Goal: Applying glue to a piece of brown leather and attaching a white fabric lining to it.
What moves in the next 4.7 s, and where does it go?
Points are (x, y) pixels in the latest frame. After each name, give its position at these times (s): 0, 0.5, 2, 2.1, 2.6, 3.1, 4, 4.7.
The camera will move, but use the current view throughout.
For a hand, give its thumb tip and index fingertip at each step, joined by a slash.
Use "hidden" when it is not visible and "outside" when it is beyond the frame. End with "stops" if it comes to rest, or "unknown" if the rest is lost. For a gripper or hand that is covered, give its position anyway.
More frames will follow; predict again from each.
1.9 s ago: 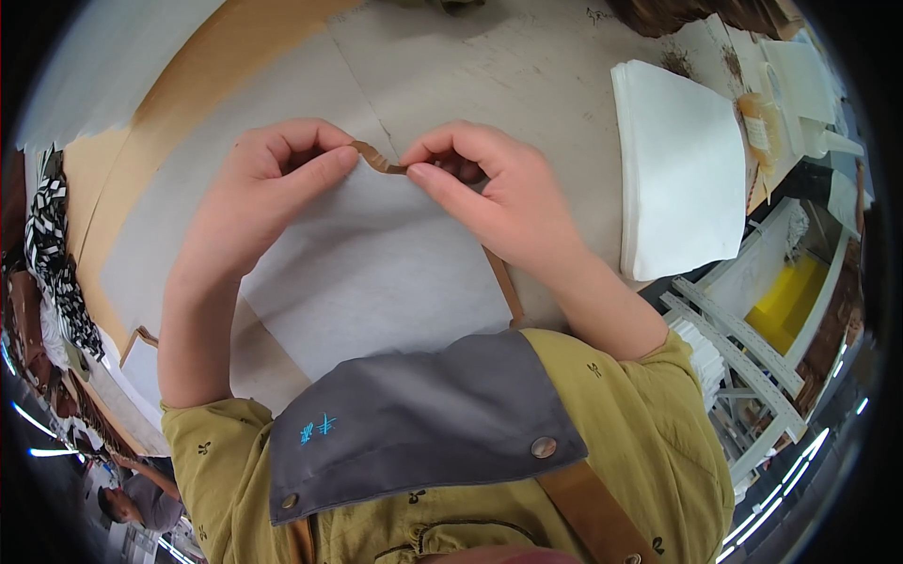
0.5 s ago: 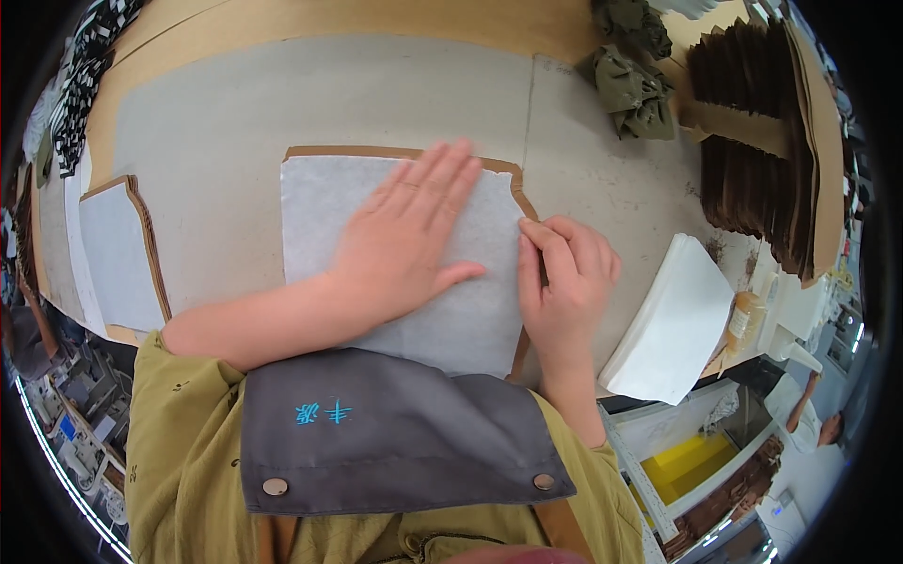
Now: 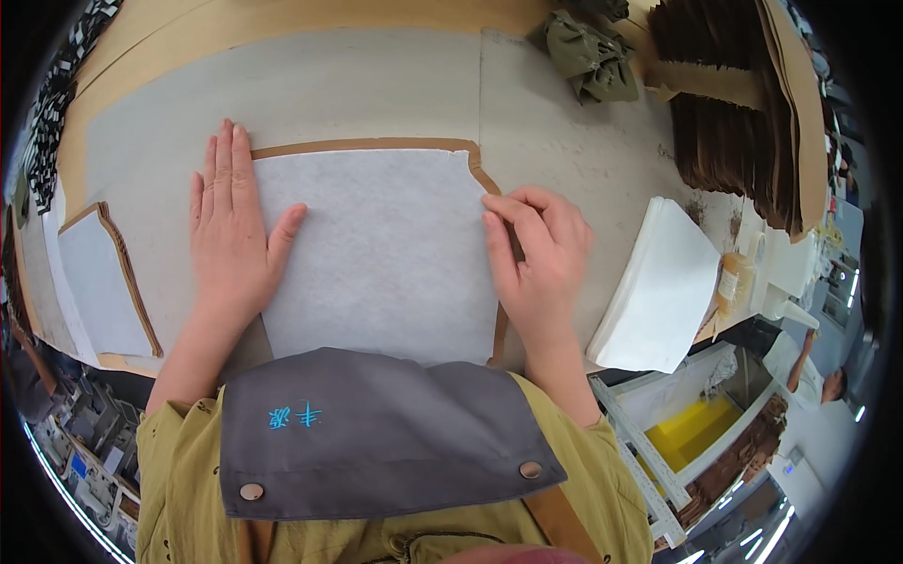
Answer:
left hand: (296, 207)/(243, 129) (417, 315)/(444, 221) (459, 159)/(466, 145) (458, 160)/(468, 142) (466, 154)/(466, 123) (408, 176)/(434, 165) (438, 163)/(426, 153) (431, 174)/(428, 166)
right hand: (488, 220)/(494, 208) (424, 272)/(459, 179) (464, 186)/(454, 160) (467, 183)/(457, 159) (462, 195)/(459, 168) (472, 198)/(478, 176) (447, 246)/(461, 236) (486, 189)/(503, 161)

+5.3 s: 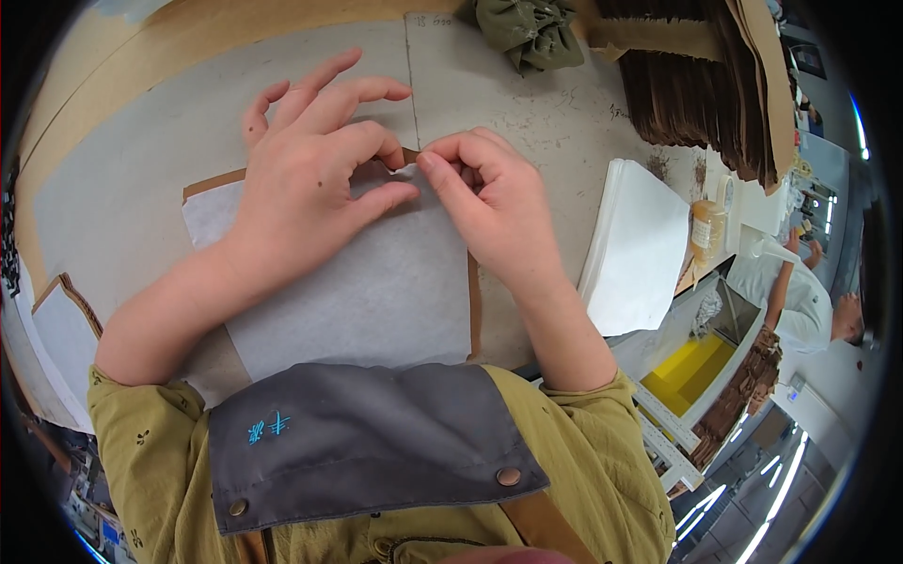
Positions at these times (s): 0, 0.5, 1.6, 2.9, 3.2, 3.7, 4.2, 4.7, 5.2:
brown leather piece with white lining: (340, 271) (341, 272) (343, 263) (343, 267) (346, 279) (354, 274) (361, 271) (364, 270) (357, 267)
left hand: (388, 183)/(370, 171) (391, 181)/(379, 172) (405, 314)/(450, 228) (339, 193)/(343, 143) (365, 200)/(355, 180) (375, 198)/(362, 187) (405, 191)/(393, 181) (416, 171)/(400, 176) (384, 132)/(367, 168)
right hand: (426, 164)/(428, 164) (424, 165)/(426, 166) (461, 243)/(475, 210) (460, 235)/(487, 192) (436, 204)/(452, 163) (425, 195)/(427, 192) (430, 190)/(428, 187) (435, 184)/(432, 186) (442, 174)/(434, 177)

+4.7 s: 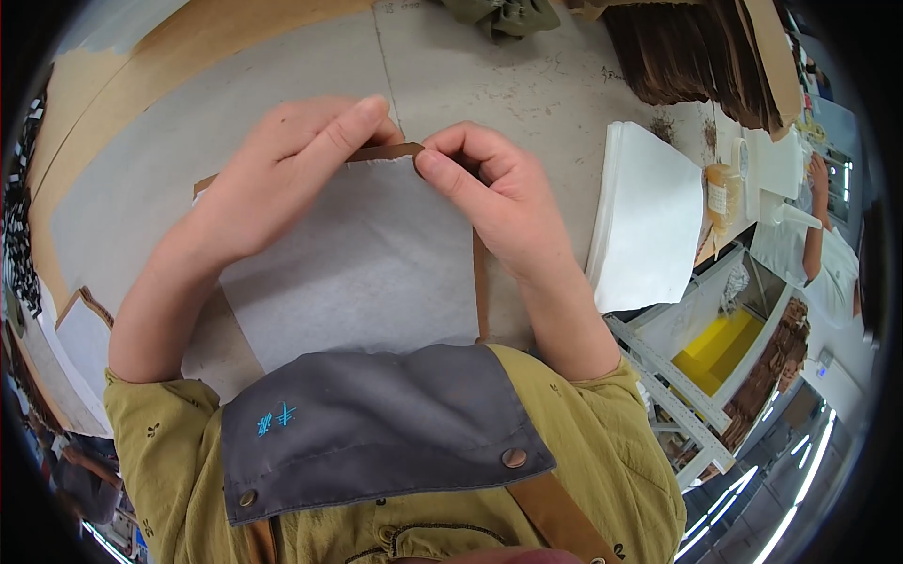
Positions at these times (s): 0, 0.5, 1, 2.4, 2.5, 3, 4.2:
left hand: (392, 151)/(381, 158) (356, 117)/(350, 154) (346, 177)/(344, 169) (362, 160)/(358, 162) (362, 158)/(357, 160) (349, 152)/(352, 137) (332, 179)/(371, 137)
right hand: (416, 162)/(417, 166) (423, 151)/(418, 156) (394, 168)/(402, 159) (395, 173)/(404, 170) (396, 173)/(404, 170) (421, 136)/(423, 125) (441, 172)/(414, 137)

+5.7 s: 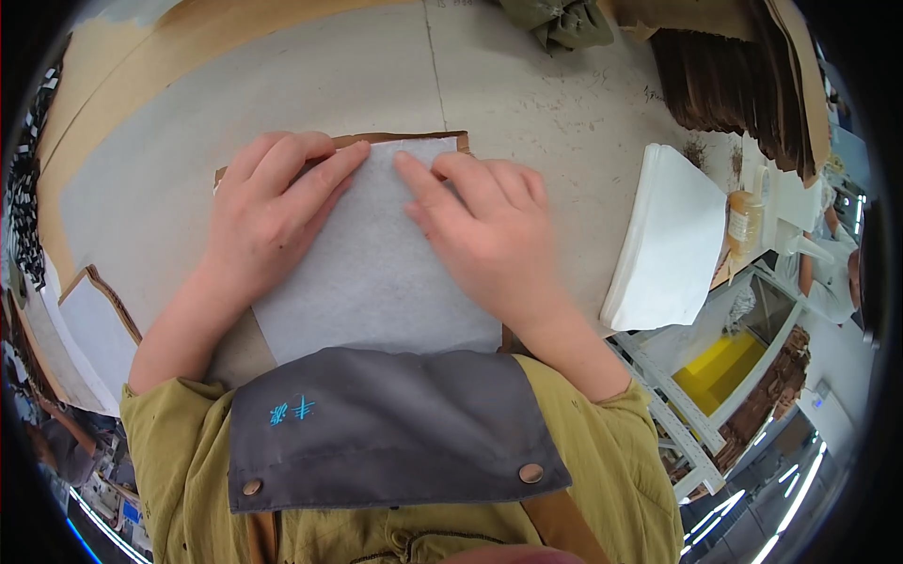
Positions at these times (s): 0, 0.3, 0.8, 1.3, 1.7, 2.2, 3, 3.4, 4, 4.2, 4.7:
left hand: (335, 178)/(358, 150) (329, 186)/(361, 146) (323, 185)/(358, 148) (375, 243)/(414, 218) (375, 243)/(410, 215) (378, 243)/(412, 214) (374, 241)/(405, 209) (406, 254)/(395, 146) (246, 221)/(177, 167) (344, 190)/(341, 92) (413, 176)/(399, 157)
right hand: (423, 208)/(412, 165) (411, 198)/(393, 153) (443, 179)/(430, 139) (471, 134)/(482, 112) (450, 128)/(467, 111) (435, 133)/(463, 110) (420, 132)/(461, 114) (398, 228)/(429, 120) (482, 187)/(560, 111) (489, 180)/(560, 115) (461, 195)/(470, 156)

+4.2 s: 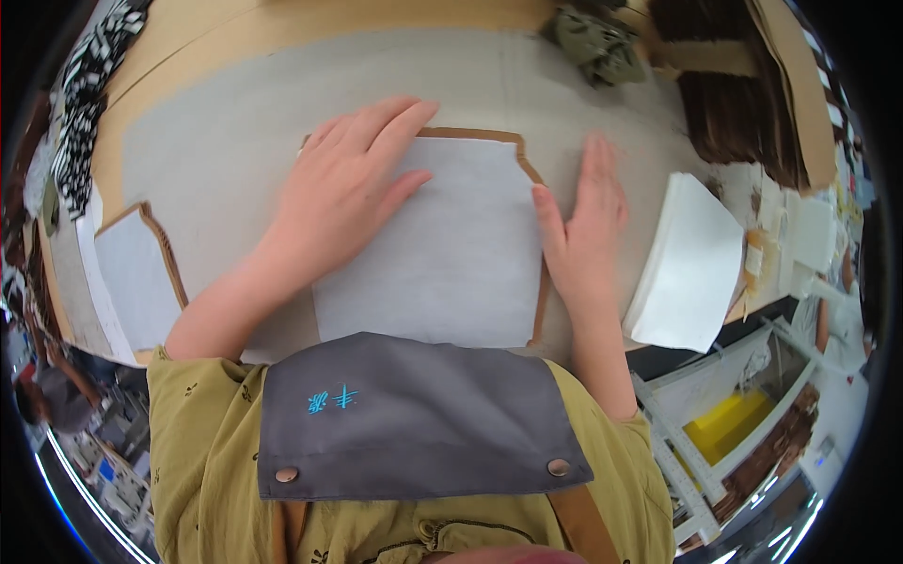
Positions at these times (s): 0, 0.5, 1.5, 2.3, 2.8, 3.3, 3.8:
brown leather piece with white lining: (423, 237) (423, 247) (425, 244) (426, 243) (421, 243) (412, 270) (420, 281)
left hand: (410, 177)/(423, 92) (472, 170)/(462, 155) (477, 164)/(461, 161) (459, 138)/(450, 149) (439, 154)/(435, 151) (368, 300)/(394, 288) (373, 334)/(394, 324)
right hand: (532, 188)/(596, 140) (511, 191)/(520, 163) (506, 185)/(504, 181) (513, 185)/(510, 185) (499, 200)/(503, 187) (535, 278)/(526, 263) (517, 311)/(512, 312)

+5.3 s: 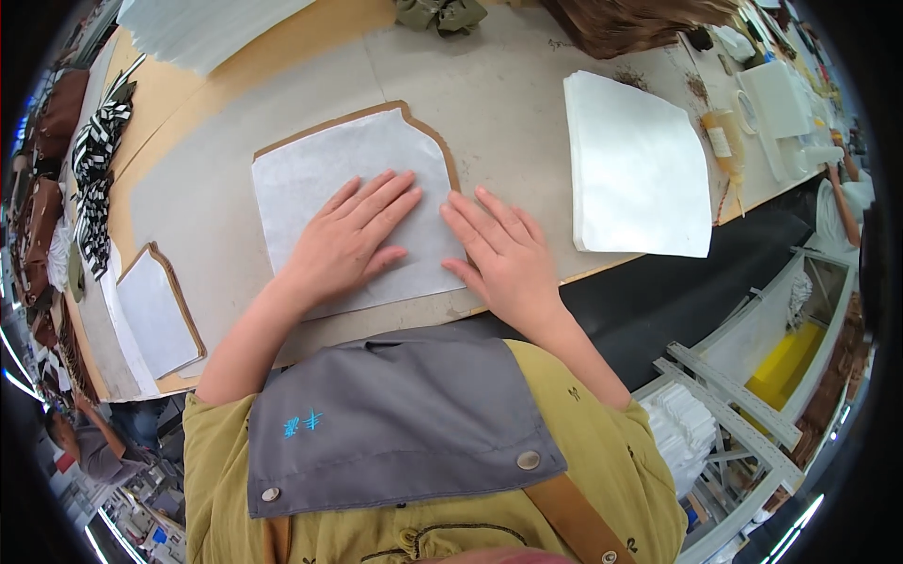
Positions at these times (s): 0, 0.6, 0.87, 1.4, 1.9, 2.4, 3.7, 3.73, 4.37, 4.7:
brown leather piece with white lining: (360, 211) (360, 211) (360, 211) (360, 211) (360, 211) (374, 201) (177, 309) (176, 311) (172, 302) (153, 327)
left hand: (395, 255)/(415, 190) (299, 208)/(261, 167) (303, 228)/(259, 185) (436, 228)/(435, 143) (440, 328)/(470, 278) (286, 165)/(263, 140) (145, 320)/(141, 305) (145, 320)/(140, 304) (143, 310)/(131, 298) (143, 302)/(120, 292)
right hand: (452, 257)/(447, 211) (449, 258)/(446, 214) (481, 233)/(501, 184) (495, 223)/(518, 177) (507, 222)/(521, 187) (519, 213)/(524, 182) (533, 204)/(537, 182) (532, 204)/(536, 181) (539, 205)/(543, 184) (538, 201)/(548, 170)

